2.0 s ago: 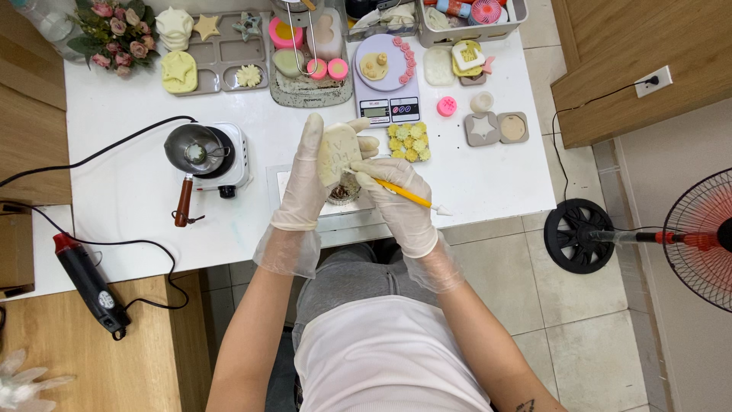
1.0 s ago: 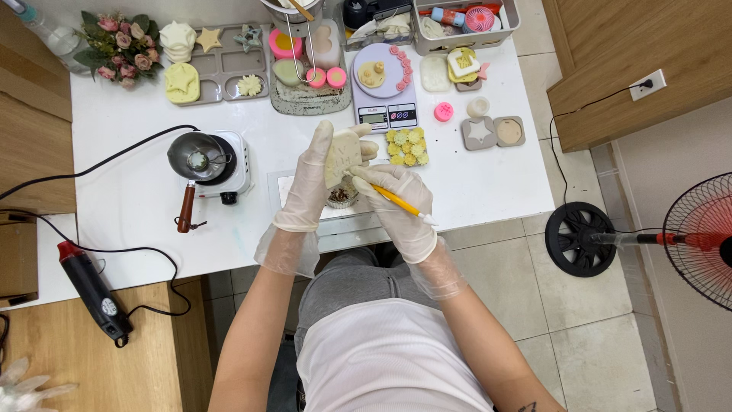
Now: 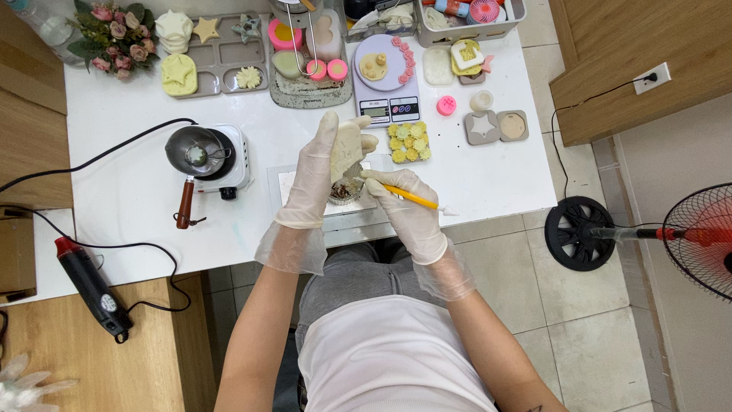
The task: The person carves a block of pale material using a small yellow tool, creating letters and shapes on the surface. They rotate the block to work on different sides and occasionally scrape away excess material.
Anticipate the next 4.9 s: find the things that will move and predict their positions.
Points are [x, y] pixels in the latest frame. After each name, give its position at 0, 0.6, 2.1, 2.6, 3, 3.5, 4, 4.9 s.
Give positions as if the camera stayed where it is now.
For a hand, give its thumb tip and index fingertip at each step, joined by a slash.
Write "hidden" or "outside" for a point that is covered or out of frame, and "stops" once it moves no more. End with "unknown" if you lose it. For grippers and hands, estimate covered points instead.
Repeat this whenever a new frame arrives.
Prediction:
yellow carving tool with white tips: [407, 196] [407, 201] [418, 195] [421, 197] [423, 198] [417, 196] [393, 193] [383, 205]
right hand: [367, 184]/[367, 171] [375, 180]/[373, 176] [383, 182]/[391, 196] [384, 185]/[390, 200] [387, 186]/[393, 200] [380, 179]/[384, 180] [361, 173]/[368, 168] [353, 182]/[356, 170]

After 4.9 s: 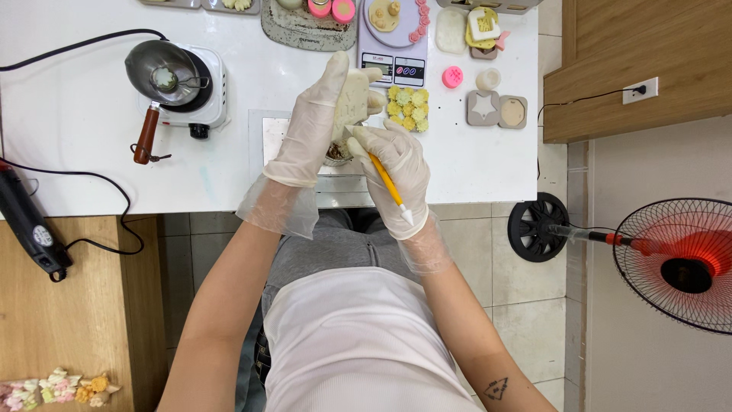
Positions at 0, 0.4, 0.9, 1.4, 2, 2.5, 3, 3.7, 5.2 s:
yellow carving tool with white tips: [383, 177] [387, 177] [385, 176] [387, 176] [391, 178] [390, 176] [407, 159] [400, 162] [397, 164]
right hand: [351, 145]/[359, 133] [357, 145]/[365, 138] [354, 145]/[362, 138] [355, 146]/[362, 137] [357, 145]/[369, 139] [357, 148]/[368, 140] [370, 137]/[375, 128] [362, 141]/[369, 129] [364, 142]/[369, 129]

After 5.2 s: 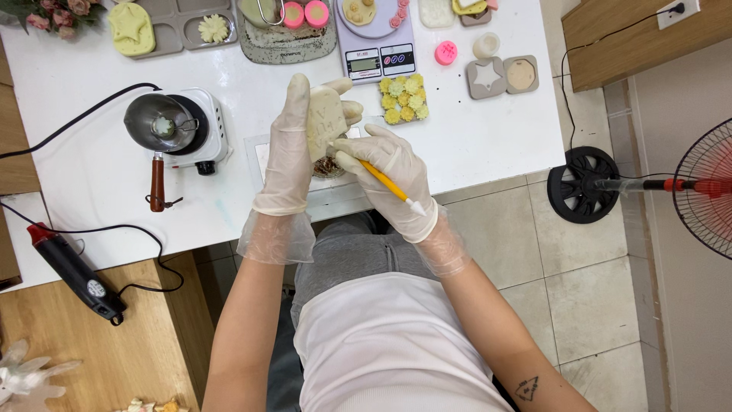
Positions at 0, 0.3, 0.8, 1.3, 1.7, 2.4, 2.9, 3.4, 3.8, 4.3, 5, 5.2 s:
yellow carving tool with white tips: [379, 177] [379, 181] [394, 172] [402, 187] [410, 162] [401, 170] [422, 170] [423, 172] [418, 176] [417, 157] [400, 155] [402, 154]
left hand: [292, 82]/[343, 83] [293, 83]/[344, 84] [292, 77]/[345, 83] [292, 86]/[349, 88] [275, 86]/[345, 90] [268, 83]/[326, 79] [267, 96]/[331, 77] [269, 96]/[332, 77] [271, 95]/[334, 78] [268, 91]/[333, 74] [290, 91]/[333, 77] [289, 88]/[335, 78]
right hand: [341, 160]/[344, 147] [341, 163]/[344, 149] [356, 160]/[353, 145] [365, 174]/[361, 163] [373, 154]/[366, 153] [353, 152]/[359, 145] [372, 151]/[371, 142] [370, 146]/[370, 143] [367, 147]/[373, 145] [363, 142]/[371, 143] [354, 147]/[357, 139] [353, 145]/[358, 135]

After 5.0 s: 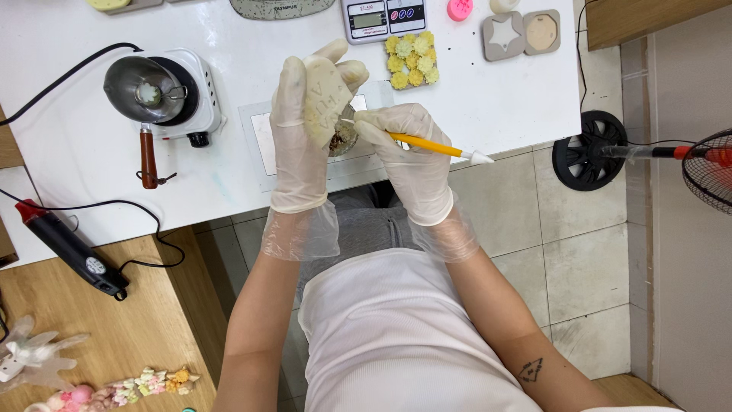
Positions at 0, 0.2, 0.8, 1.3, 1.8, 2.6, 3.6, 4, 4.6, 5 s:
yellow carving tool with white tips: [415, 141] [417, 138] [409, 152] [412, 152] [412, 155] [410, 132] [409, 151] [407, 151] [399, 160] [412, 164]
left hand: [287, 68]/[339, 46] [286, 65]/[341, 47] [270, 70]/[336, 52] [271, 68]/[339, 51] [272, 66]/[344, 53] [297, 56]/[352, 56] [279, 59]/[335, 60] [283, 61]/[339, 62] [285, 66]/[343, 59] [274, 59]/[337, 53]

